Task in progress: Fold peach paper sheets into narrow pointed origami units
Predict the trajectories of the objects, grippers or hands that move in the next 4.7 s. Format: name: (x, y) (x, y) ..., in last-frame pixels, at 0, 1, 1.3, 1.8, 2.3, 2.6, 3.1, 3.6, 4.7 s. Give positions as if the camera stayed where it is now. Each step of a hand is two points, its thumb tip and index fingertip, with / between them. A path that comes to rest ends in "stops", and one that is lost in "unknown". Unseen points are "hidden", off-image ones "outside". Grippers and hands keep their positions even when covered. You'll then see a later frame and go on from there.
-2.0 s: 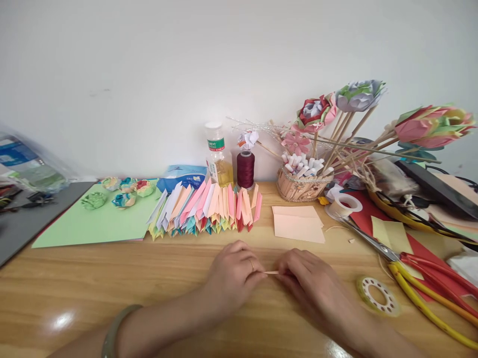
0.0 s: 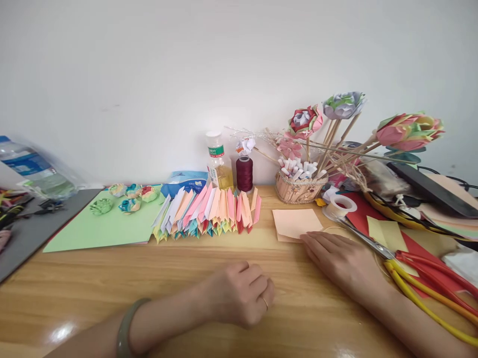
peach paper sheet with lengthwise crease: hidden hidden (292, 322) (271, 273) (268, 262) (270, 269) (269, 269) (269, 268) (255, 268)
flat peach paper sheet: (299, 226) (257, 282) (292, 228) (297, 217) stops
right hand: (315, 247)/(302, 242) (274, 279)/(269, 271) (304, 238)/(298, 233) (289, 285)/(285, 283) (285, 262)/(292, 274) (286, 262)/(295, 273) (283, 257)/(295, 268) (287, 258)/(297, 268) (291, 259)/(297, 267)

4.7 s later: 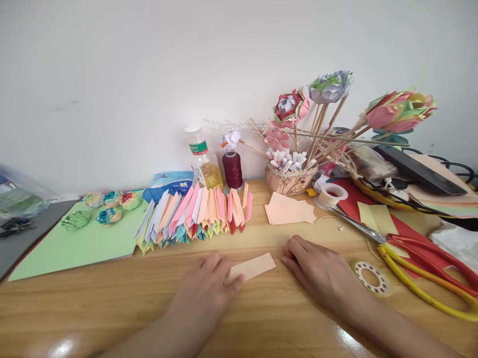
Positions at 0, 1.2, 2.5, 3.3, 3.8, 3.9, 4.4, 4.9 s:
peach paper sheet with lengthwise crease: (251, 268) (278, 254) (271, 260) (275, 263) (272, 263) (270, 265) (271, 266) (279, 262)
left hand: (232, 282)/(245, 276) (225, 272)/(242, 272) (253, 255)/(246, 261) (252, 264)/(250, 265) (249, 264)/(256, 270) (250, 268)/(258, 276) (253, 282)/(255, 284) (273, 275)/(278, 269)
right hand: (286, 255)/(293, 263) (278, 274)/(262, 263) (288, 259)/(291, 269) (294, 257)/(293, 264) (303, 257)/(295, 262) (302, 259)/(292, 263) (304, 263)/(288, 263) (302, 267)/(294, 270)

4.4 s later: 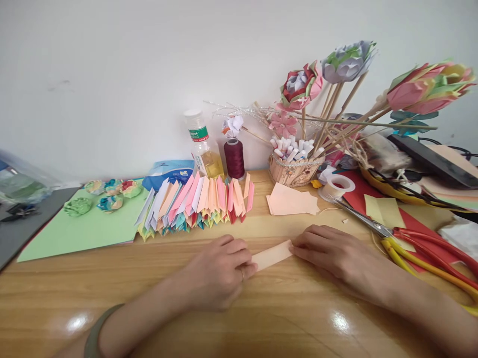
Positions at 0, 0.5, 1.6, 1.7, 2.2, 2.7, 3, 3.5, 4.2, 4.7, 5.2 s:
peach paper sheet with lengthwise crease: (271, 256) (279, 252) (273, 254) (273, 254) (274, 255) (264, 261) (269, 246) (261, 249) (268, 259) (272, 256) (263, 249)
left hand: (252, 270)/(254, 272) (272, 264)/(278, 258) (262, 266)/(269, 259) (260, 266)/(268, 258) (262, 269)/(272, 260) (230, 283)/(243, 274) (204, 275)/(224, 281) (278, 269)/(271, 243) (266, 278)/(278, 264) (257, 279)/(256, 280) (250, 283)/(250, 282)
right hand: (305, 254)/(288, 254) (303, 257)/(294, 260) (303, 253)/(281, 241) (307, 250)/(282, 238) (307, 260)/(283, 246) (314, 264)/(281, 250) (310, 267)/(284, 252) (274, 278)/(267, 258) (293, 283)/(271, 269) (281, 271)/(270, 274) (273, 274)/(267, 279)

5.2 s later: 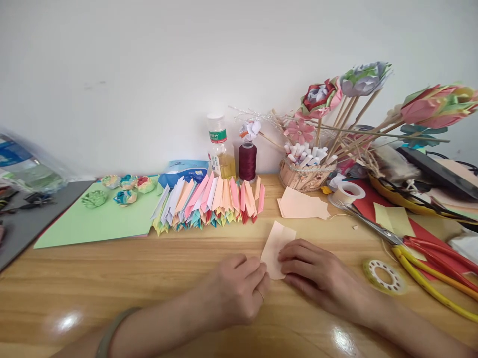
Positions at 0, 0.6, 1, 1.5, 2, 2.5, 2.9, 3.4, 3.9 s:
peach paper sheet with lengthwise crease: (277, 250) (275, 249) (275, 247) (280, 247) (281, 265) (301, 300) (298, 299) stops
left hand: (265, 280)/(264, 281) (266, 284)/(265, 289) (269, 286)/(274, 278) (271, 284)/(275, 274) (269, 280)/(273, 271) (268, 272)/(275, 266) (268, 270)/(275, 263) stops
right hand: (288, 274)/(281, 279) (283, 265)/(289, 276) (285, 264)/(290, 275) (295, 274)/(280, 278) (287, 287)/(289, 292) (291, 257)/(291, 266) (295, 267)/(281, 266) (298, 272)/(283, 268) (296, 270)/(283, 270)

